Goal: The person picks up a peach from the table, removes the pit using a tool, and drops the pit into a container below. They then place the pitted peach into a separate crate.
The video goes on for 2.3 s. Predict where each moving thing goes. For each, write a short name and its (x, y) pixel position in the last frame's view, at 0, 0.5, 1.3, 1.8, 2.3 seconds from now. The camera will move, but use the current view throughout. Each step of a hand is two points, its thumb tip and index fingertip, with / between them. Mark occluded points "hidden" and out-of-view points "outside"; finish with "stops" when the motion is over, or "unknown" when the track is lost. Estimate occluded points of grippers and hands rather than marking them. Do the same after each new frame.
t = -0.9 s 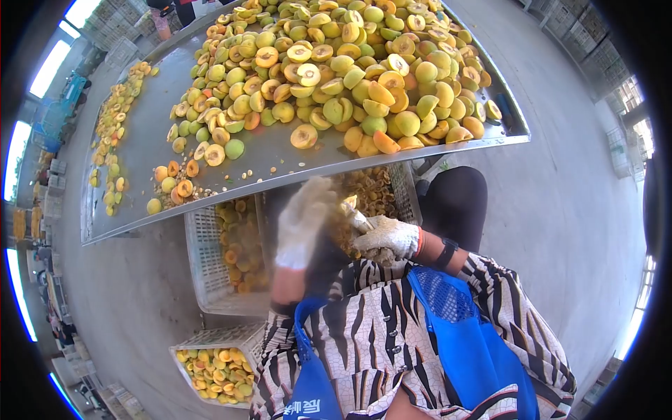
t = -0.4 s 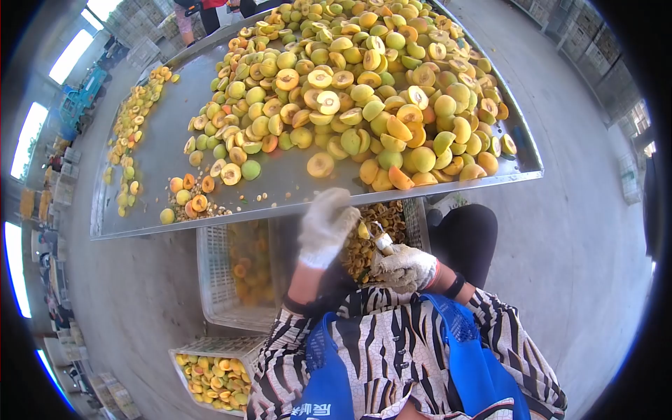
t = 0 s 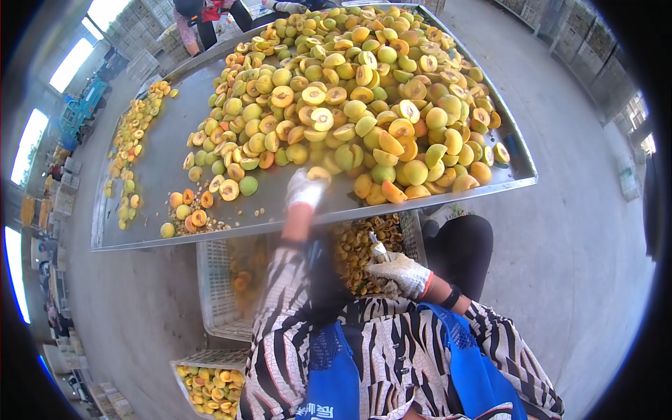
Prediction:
yellow peach half: (319, 175) (329, 225) (358, 249) (368, 249) (364, 252)
metal pitting tool with white wrapped handle: (379, 250) (371, 251) (372, 262) (374, 265) (370, 267)
left hand: (320, 179)/(307, 172) (307, 210)/(326, 204) (340, 230)/(357, 234) (355, 235)/(364, 234) (352, 229)/(367, 233)
right hand: (373, 273)/(370, 271) (358, 270)/(363, 258) (371, 279)/(377, 269) (372, 279)/(369, 274) (369, 287)/(370, 292)

